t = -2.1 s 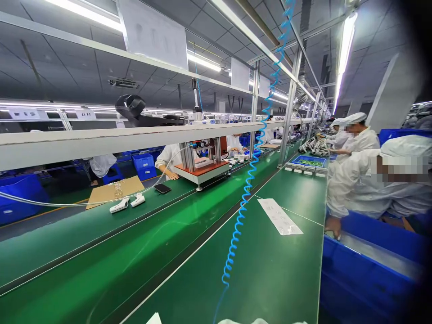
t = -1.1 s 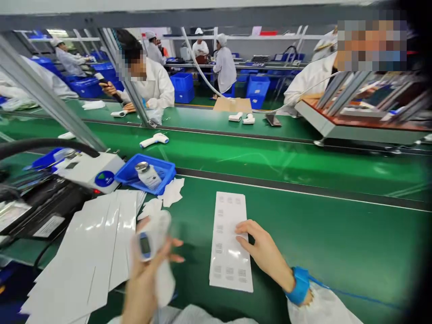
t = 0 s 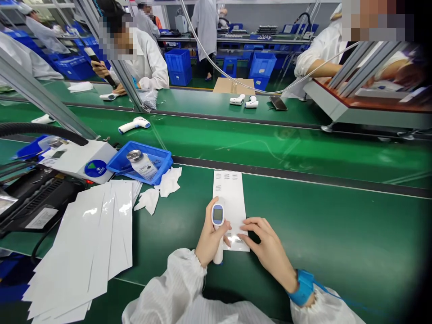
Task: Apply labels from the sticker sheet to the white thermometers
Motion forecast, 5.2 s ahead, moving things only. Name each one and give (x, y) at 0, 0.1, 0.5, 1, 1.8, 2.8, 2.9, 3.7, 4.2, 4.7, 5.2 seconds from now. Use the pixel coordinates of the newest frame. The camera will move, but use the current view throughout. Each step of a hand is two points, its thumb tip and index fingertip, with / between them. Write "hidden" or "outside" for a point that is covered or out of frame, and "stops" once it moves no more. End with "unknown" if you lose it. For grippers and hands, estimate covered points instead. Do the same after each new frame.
left hand: (230, 219)/(217, 198) (231, 219)/(219, 198) (232, 218)/(221, 198) (232, 218)/(222, 198) (232, 220)/(223, 197) (225, 217)/(219, 198) (225, 218)/(219, 198) (226, 220)/(220, 199) (224, 207)/(226, 201) stops
right hand: (242, 232)/(240, 229) (244, 234)/(241, 232) (241, 229)/(239, 233) (238, 246)/(239, 251) (228, 208)/(227, 211) (228, 207)/(228, 210) (228, 207)/(227, 209) (229, 208)/(229, 210) (229, 208)/(228, 209) (231, 213)/(234, 217) (227, 221)/(235, 214)

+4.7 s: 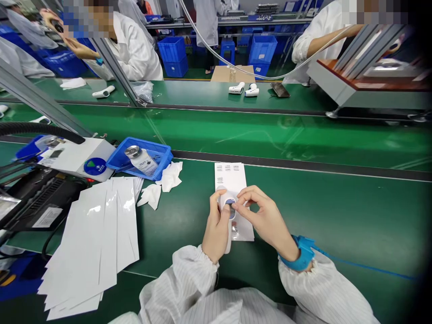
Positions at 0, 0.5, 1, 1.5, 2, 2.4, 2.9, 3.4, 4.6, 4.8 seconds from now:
white and blue thermometer: (229, 216) (228, 221) (229, 224) (225, 222) (223, 224) (215, 210) (227, 119) stops
white and blue thermometer: hidden hidden hidden (302, 128) (302, 128) (302, 128) (302, 128) (302, 128) (217, 220) (222, 217)
left hand: (226, 202)/(226, 193) (224, 201)/(225, 193) (241, 227)/(229, 193) (236, 233)/(224, 195) (233, 216)/(222, 190) (225, 220)/(212, 182) (207, 204)/(209, 198) (190, 205)/(192, 201) (230, 212)/(212, 189) (233, 209)/(219, 190)
right hand: (235, 205)/(238, 209) (230, 213)/(238, 206) (230, 211)/(226, 197) (225, 215)/(223, 195) (238, 196)/(239, 197) (218, 233)/(219, 222) (250, 134)/(256, 129) (279, 125)/(280, 124) (234, 220)/(233, 223) (237, 228)/(236, 233)

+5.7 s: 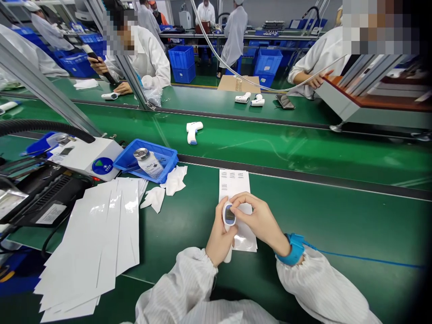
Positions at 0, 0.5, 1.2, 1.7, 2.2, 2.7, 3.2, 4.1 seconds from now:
white and blue thermometer: (229, 224) (229, 224) (229, 226) (229, 227) (230, 225) (231, 226) (226, 214) (177, 130)
left hand: (237, 224)/(228, 198) (238, 227)/(227, 197) (230, 217)/(224, 198) (231, 220)/(226, 199) (231, 218)/(224, 199) (236, 240)/(225, 197) (227, 226)/(212, 187) (228, 190)/(216, 174)
right hand: (234, 208)/(234, 210) (232, 207)/(232, 209) (232, 206)/(232, 209) (233, 206)/(233, 209) (227, 213)/(227, 204) (227, 219)/(224, 203) (223, 240)/(221, 211) (242, 183)/(246, 172)

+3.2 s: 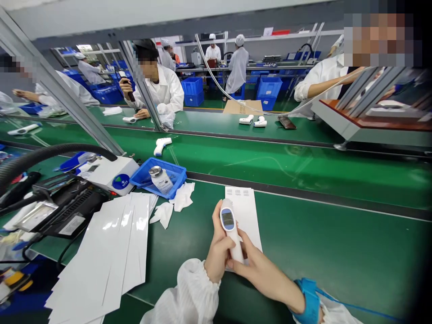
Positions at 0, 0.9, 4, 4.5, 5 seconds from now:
white and blue thermometer: (231, 230) (184, 154) stops
white and blue thermometer: hidden (320, 135) outside (216, 238) (220, 237)
sticker sheet with labels: (244, 221) (241, 225) (243, 230) stops
left hand: (233, 244)/(219, 204) (234, 208)/(222, 191) (79, 272)/(21, 278) (226, 231)/(216, 213) (229, 232)/(219, 213)
right hand: (229, 260)/(227, 229) (248, 201)/(251, 190) (241, 235)/(234, 220) (238, 255)/(231, 254) (238, 284)/(239, 289)

